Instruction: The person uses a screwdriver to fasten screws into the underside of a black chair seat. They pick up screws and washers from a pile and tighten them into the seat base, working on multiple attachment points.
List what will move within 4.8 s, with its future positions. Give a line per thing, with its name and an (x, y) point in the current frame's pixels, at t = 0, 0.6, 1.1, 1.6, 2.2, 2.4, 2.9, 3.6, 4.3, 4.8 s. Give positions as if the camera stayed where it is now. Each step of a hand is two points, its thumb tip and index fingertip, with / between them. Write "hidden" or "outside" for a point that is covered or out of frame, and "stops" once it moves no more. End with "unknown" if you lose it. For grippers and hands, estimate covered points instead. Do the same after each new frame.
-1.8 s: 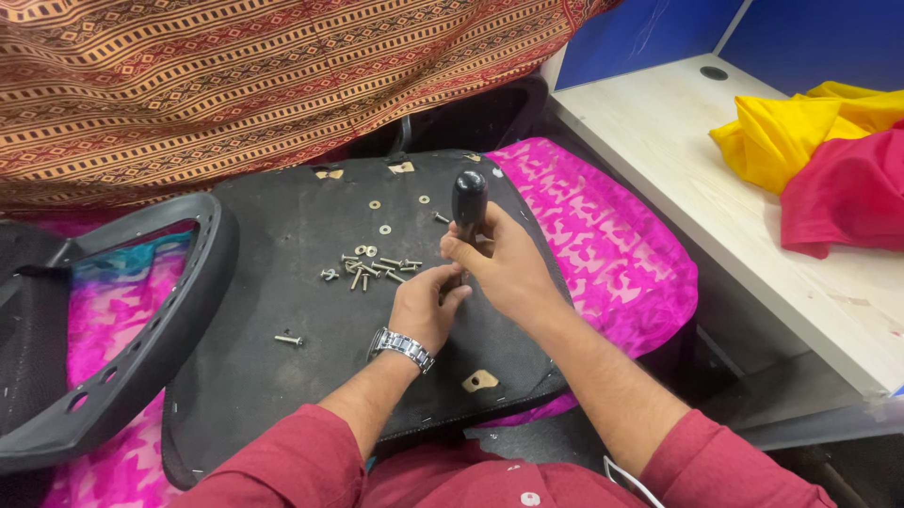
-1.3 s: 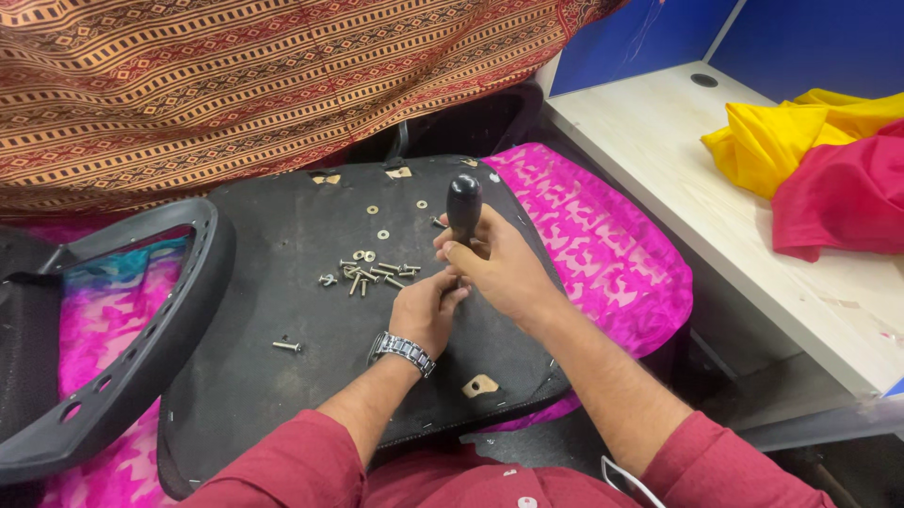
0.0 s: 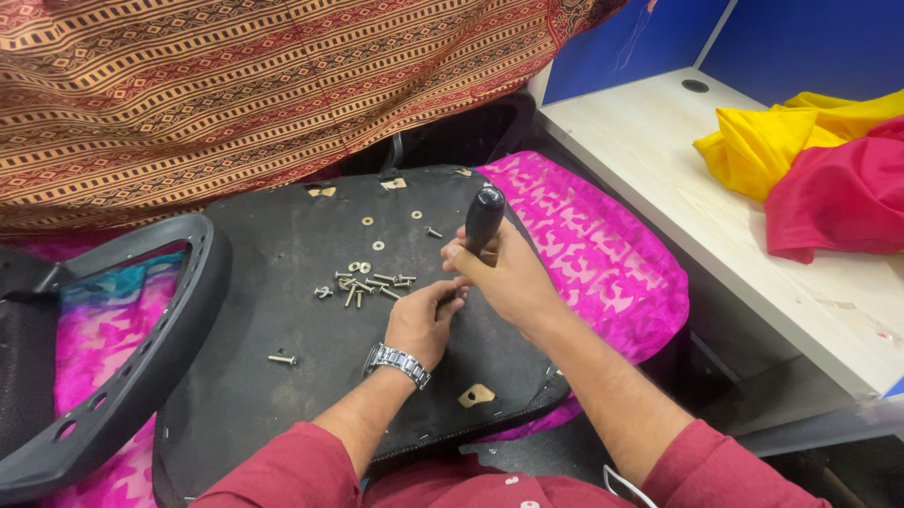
black-handled screwdriver: (479, 234) (480, 244) (467, 234) (466, 237) (469, 240) (456, 241) (476, 238) (463, 235) stops
right hand: (452, 251)/(461, 235) (448, 252)/(458, 246) (443, 256)/(444, 247) (446, 261)/(442, 236) (442, 258)/(454, 242) (441, 266)/(442, 247) (449, 258)/(452, 239) (445, 264)/(442, 241) (447, 262)/(440, 246) (442, 261)/(454, 243)

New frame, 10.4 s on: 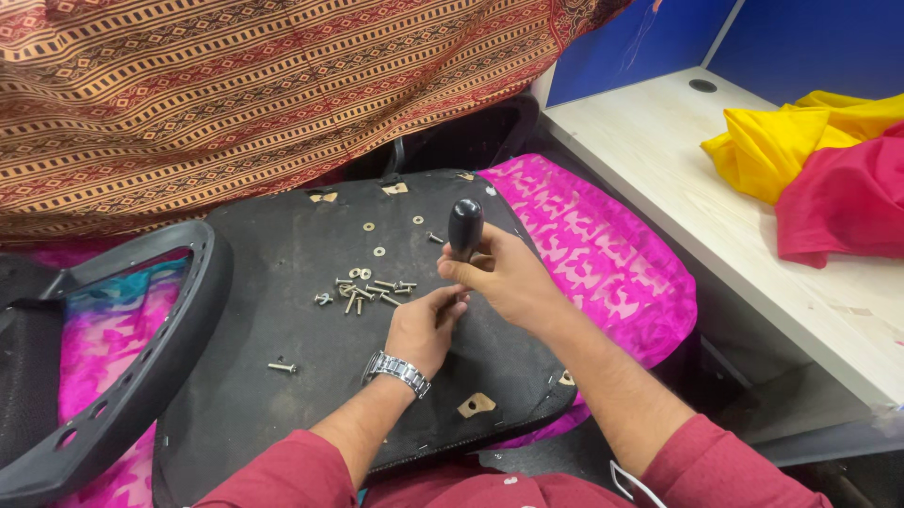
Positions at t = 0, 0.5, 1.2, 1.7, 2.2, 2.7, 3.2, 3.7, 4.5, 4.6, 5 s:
right hand: (441, 267)/(446, 250) (448, 269)/(458, 247) (441, 271)/(448, 269) (449, 271)/(449, 251) (446, 271)/(446, 257) (452, 262)/(466, 249) (449, 270)/(449, 249) (449, 271)/(447, 253) (450, 272)/(451, 259) (453, 271)/(466, 256) (451, 271)/(466, 256)

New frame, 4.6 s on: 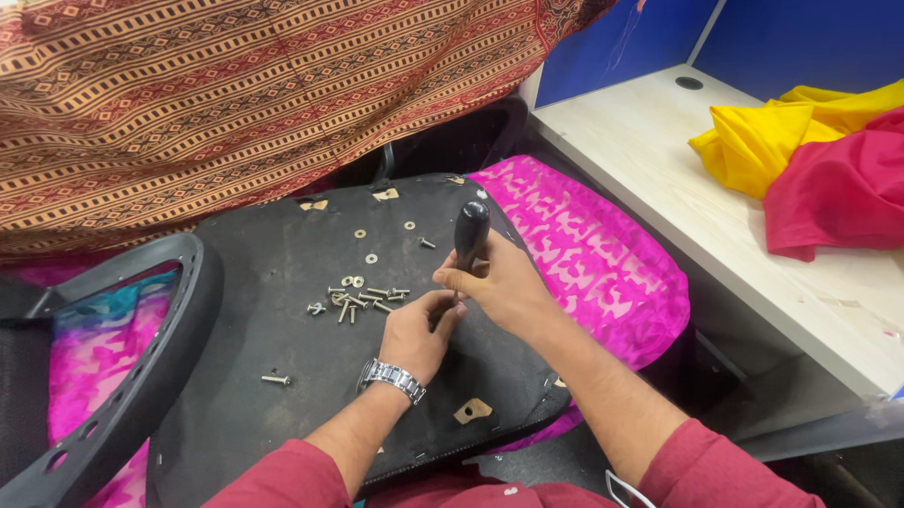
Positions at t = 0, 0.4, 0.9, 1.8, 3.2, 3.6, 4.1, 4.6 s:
black-handled screwdriver: (468, 246) (471, 245) (461, 247) (451, 252) (447, 246) (442, 245) (443, 242) (454, 240)
right hand: (444, 274)/(457, 258) (442, 274)/(457, 258) (439, 279)/(446, 253) (438, 282)/(427, 263) (428, 276)/(427, 249) (432, 277)/(434, 262) (438, 273)/(433, 260) (444, 270)/(437, 251)

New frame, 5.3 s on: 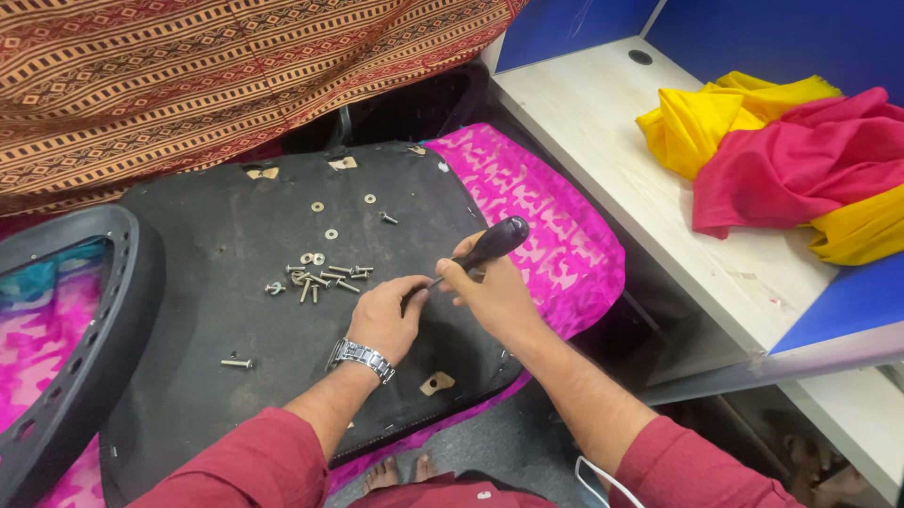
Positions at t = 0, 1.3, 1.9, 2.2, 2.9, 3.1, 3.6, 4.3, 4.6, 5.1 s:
black-handled screwdriver: (483, 251) (445, 271) (452, 268) (450, 266) (439, 258) (421, 258) (403, 275) (403, 274) (403, 275) (415, 278)
pile of silver screws and washers: (318, 277) (318, 277) (318, 277) (318, 277) (318, 277) (318, 277) (330, 281) (345, 273) (345, 277) (370, 266)
left hand: (425, 293)/(427, 281) (363, 283)/(361, 278) (364, 271)/(362, 267) (389, 303)/(389, 284) (400, 321)/(400, 308) (388, 315)/(387, 301) (301, 285)/(305, 281) (348, 297)/(355, 291) (308, 326)/(313, 321) (371, 278)/(369, 269)
right hand: (443, 263)/(457, 256) (434, 282)/(440, 287) (438, 278)/(445, 287) (437, 276)/(444, 285) (426, 268)/(428, 273) (412, 274)/(410, 271) (395, 296)/(389, 295) (393, 294)/(391, 292) (392, 296)/(389, 294) (407, 298)/(402, 297)

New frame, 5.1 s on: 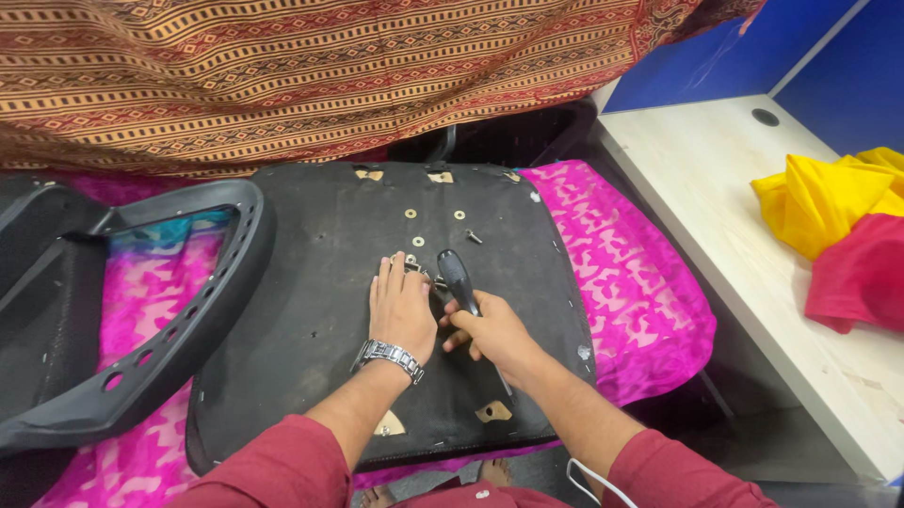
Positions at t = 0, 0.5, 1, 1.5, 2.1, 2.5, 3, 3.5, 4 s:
black-handled screwdriver: (465, 296) (466, 288) (390, 302) (361, 249) (350, 244) (334, 248) (330, 239) (331, 240) (318, 242)
small silver screw: hidden (391, 297) (314, 314) (318, 323) (306, 328) stops
left hand: (423, 287)/(423, 278) (389, 303)/(393, 292) (313, 317)/(315, 303) (321, 328)/(322, 316) (322, 325)/(322, 309) (324, 325)/(315, 316) (322, 323)/(316, 311) stops
right hand: (454, 314)/(449, 312) (451, 308)/(448, 302) (376, 322)/(371, 316) (341, 262)/(344, 256) (322, 257)/(331, 247) (303, 267)/(315, 248) (310, 266)/(311, 238) (306, 265)/(309, 241) (288, 272)/(303, 248)

